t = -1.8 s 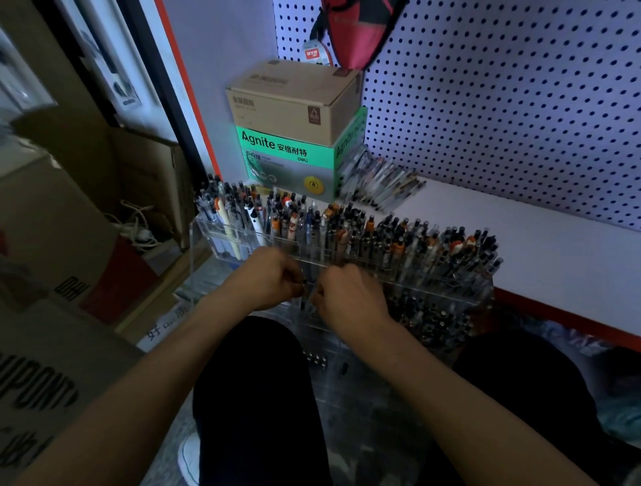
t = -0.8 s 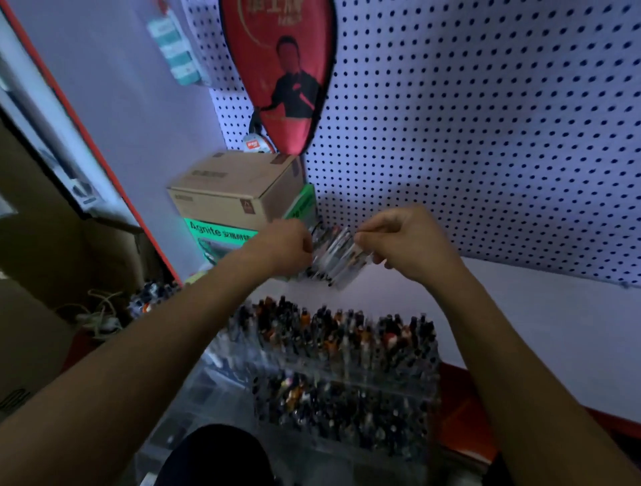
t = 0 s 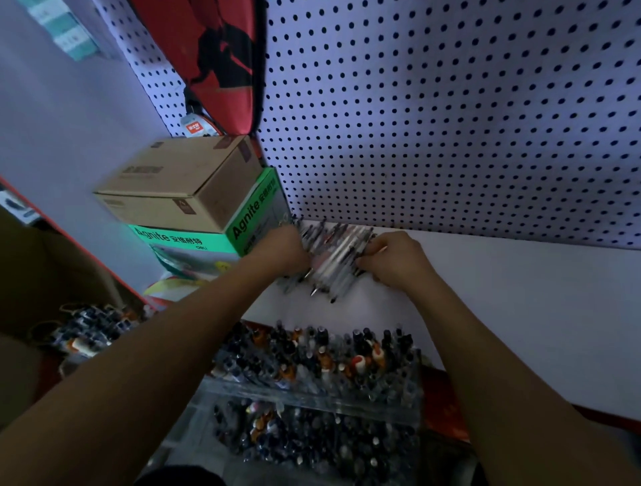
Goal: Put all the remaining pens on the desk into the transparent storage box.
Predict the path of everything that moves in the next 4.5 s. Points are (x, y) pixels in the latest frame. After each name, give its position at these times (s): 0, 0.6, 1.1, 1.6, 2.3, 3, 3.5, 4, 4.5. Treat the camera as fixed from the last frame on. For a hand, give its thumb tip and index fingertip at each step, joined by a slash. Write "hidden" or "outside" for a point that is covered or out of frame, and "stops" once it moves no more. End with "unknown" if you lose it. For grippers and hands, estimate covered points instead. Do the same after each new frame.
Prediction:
bunch of clear pens with grey grips: hidden (309, 239) (319, 234) (315, 236) (121, 385) (137, 393) (118, 403) hidden hidden
clear pen with grey grip: hidden (356, 262) (386, 269) (397, 266) (211, 366) (162, 415) hidden hidden hidden
left hand: (307, 256)/(292, 262) (309, 251)/(296, 261) (321, 249)/(315, 258) (318, 241)/(317, 250) (138, 399)/(131, 410) (166, 430)/(162, 431) (158, 418)/(137, 420) (142, 420)/(141, 407) (289, 279)/(293, 274)
right hand: (358, 261)/(368, 263) (345, 267)/(368, 251) (382, 271)/(389, 279) (395, 263)/(401, 277) (201, 377)/(218, 379) (173, 423)/(171, 410) (194, 427)/(189, 414) (213, 419)/(206, 397) (351, 250)/(350, 245)

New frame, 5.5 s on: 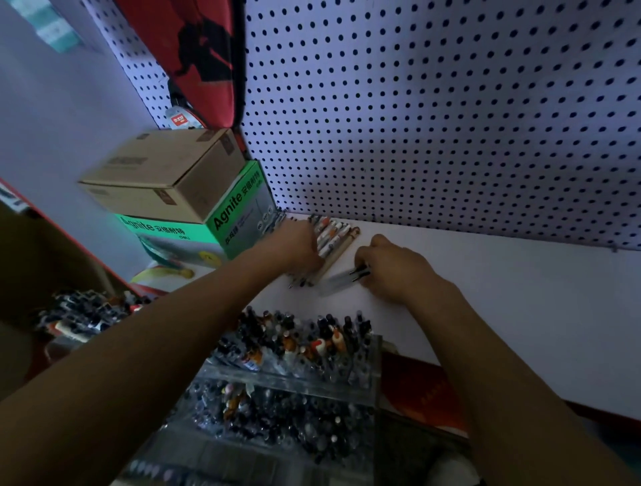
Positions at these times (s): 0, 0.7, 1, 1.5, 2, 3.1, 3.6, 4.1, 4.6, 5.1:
white pen with red markings: hidden (288, 204) (182, 233) (76, 378) (125, 399) hidden hidden hidden hidden hidden
pair of pens with frosted grips: (346, 278) (363, 228) (271, 214) (116, 348) (171, 404) hidden hidden hidden hidden hidden
silver pen with grey grip: hidden hidden hidden hidden hidden hidden hidden hidden (362, 256) (361, 226)
beige pen: (335, 256) (335, 256) (335, 256) (335, 256) (335, 256) (335, 256) (335, 256) (335, 256) (366, 262) (365, 238)
left hand: (317, 260)/(309, 261) (290, 227)/(288, 241) (194, 249)/(197, 258) (89, 396)/(79, 407) (138, 413)/(132, 413) (138, 412)/(141, 398) (117, 340)/(118, 331) (301, 245)/(304, 242) (354, 270)/(336, 265) (363, 245)/(349, 252)
right hand: (362, 269)/(359, 263) (352, 232)/(343, 244) (251, 217)/(231, 235) (75, 364)/(68, 393) (151, 420)/(167, 442) (160, 403)/(157, 402) (150, 325)/(144, 316) (355, 253)/(353, 251) (387, 261)/(386, 261) (381, 218)/(375, 225)

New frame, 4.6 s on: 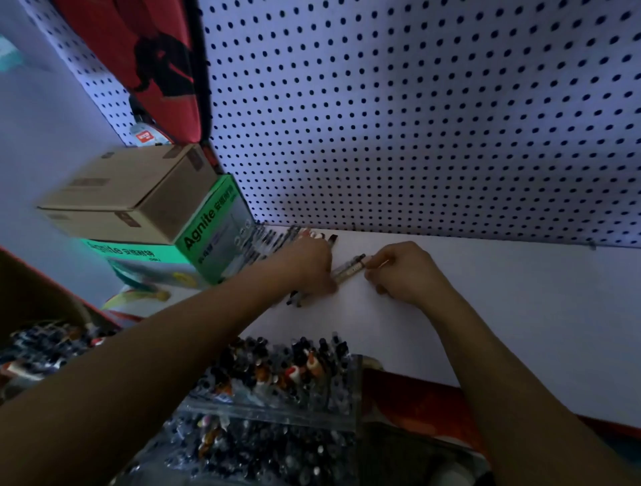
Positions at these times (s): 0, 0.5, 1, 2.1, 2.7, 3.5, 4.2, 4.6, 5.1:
silver pen with grey grip: (343, 268) (335, 240) (156, 300) (62, 427) hidden hidden hidden hidden hidden
beige pen: (348, 274) (342, 251) (211, 289) (92, 415) hidden hidden hidden hidden hidden
left hand: (335, 283)/(316, 279) (339, 259)/(325, 268) (141, 279)/(173, 269) (74, 437)/(66, 439) (92, 452)/(87, 408) (108, 454)/(128, 407) (68, 450)/(78, 418) (114, 367)/(109, 349) (270, 273)/(278, 266)
right hand: (368, 271)/(367, 272) (356, 229)/(350, 237) (197, 240)/(194, 261) (72, 431)/(80, 419) (136, 461)/(134, 451) (154, 436)/(154, 446) (136, 446)/(122, 428) (146, 371)/(144, 346) (318, 293)/(315, 275)

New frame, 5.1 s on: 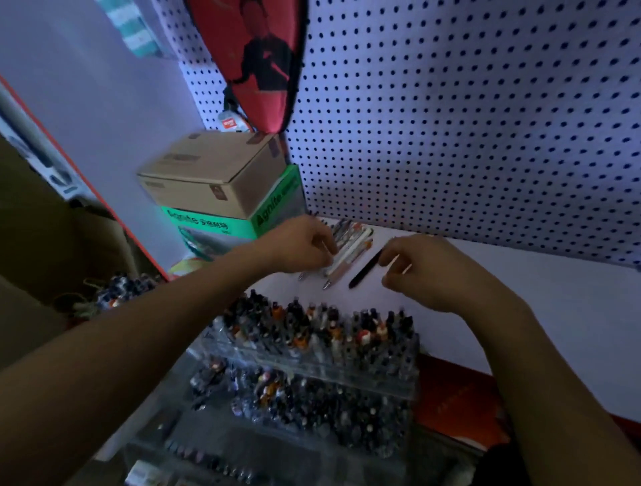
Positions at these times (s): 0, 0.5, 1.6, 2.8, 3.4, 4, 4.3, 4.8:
black pen: (366, 269) (377, 274) (350, 243) (171, 380) hidden hidden hidden hidden
pink pen with orange top: (346, 266) (356, 275) (285, 238) (150, 370) (165, 390) (192, 385) (190, 390) hidden
left hand: (332, 255)/(338, 250) (356, 276)/(339, 274) (287, 237)/(295, 244) (162, 377)/(163, 365) (184, 372)/(189, 350) (189, 374)/(192, 368) (174, 387)/(189, 379) (170, 335)/(183, 312)
right hand: (379, 276)/(375, 261) (394, 274)/(380, 248) (350, 226)/(353, 228) (165, 373)/(162, 354) (189, 370)/(182, 354) (216, 388)/(212, 371) (217, 390)/(214, 376) (217, 331)/(213, 322)

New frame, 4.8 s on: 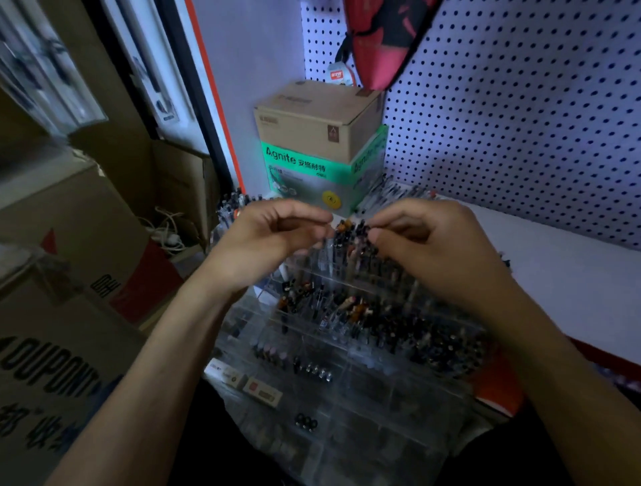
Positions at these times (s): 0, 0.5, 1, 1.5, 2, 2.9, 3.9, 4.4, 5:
white pen: (424, 213) (424, 213) (424, 213) (439, 214) (456, 176) (263, 238) (273, 285) hidden hidden
slim white pen: (432, 222) (432, 222) (432, 222) (444, 225) (464, 181) (308, 239) (280, 277) (279, 276) hidden
left hand: (319, 234)/(329, 219) (405, 197)/(412, 194) (426, 223)/(423, 217) (428, 222)/(424, 220) (448, 189)/(452, 190) (265, 241)/(264, 243) (267, 290)/(270, 277) (268, 278)/(270, 278) (259, 283)/(264, 277)
right hand: (370, 232)/(366, 225) (461, 185)/(457, 186) (465, 240)/(463, 232) (481, 235)/(479, 240) (474, 172)/(466, 177) (307, 218)/(318, 220) (276, 272)/(281, 272) (274, 265)/(283, 272) (280, 286)/(281, 286)

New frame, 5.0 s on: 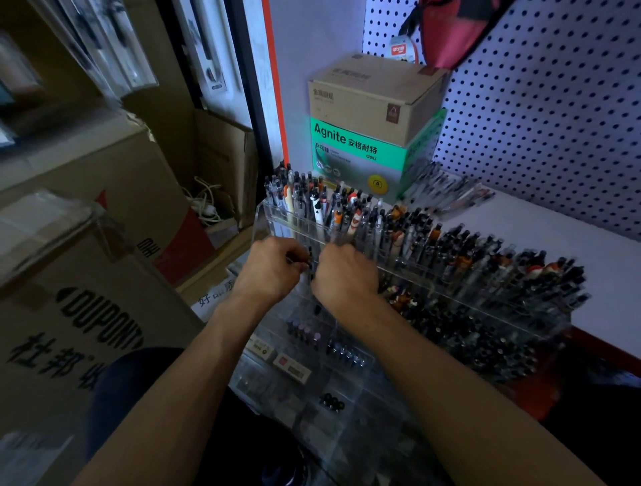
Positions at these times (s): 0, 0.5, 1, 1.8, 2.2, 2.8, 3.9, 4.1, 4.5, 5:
clear pen with orange top: hidden hidden (491, 196) (511, 205) (557, 171) (367, 218) (294, 247) (295, 247) (297, 256) (299, 266)
clear pen with black top and grey grip: hidden hidden hidden (513, 210) (561, 184) (408, 223) (308, 257) (302, 257) hidden hidden
left hand: (302, 262)/(306, 256) (383, 213)/(391, 203) (470, 195)/(469, 196) (488, 222)/(474, 216) (529, 201)/(511, 195) (372, 236)/(363, 238) (295, 249)/(296, 247) (292, 250)/(295, 248) (295, 258)/(301, 256) (299, 271)/(300, 265)
right hand: (322, 268)/(324, 267) (412, 219)/(415, 215) (529, 200)/(528, 197) (556, 211)/(553, 225) (572, 169)/(562, 169) (427, 180)/(413, 191) (316, 244)/(325, 255) (318, 249)/(319, 256) (320, 249)/(319, 254) (323, 245)/(317, 250)

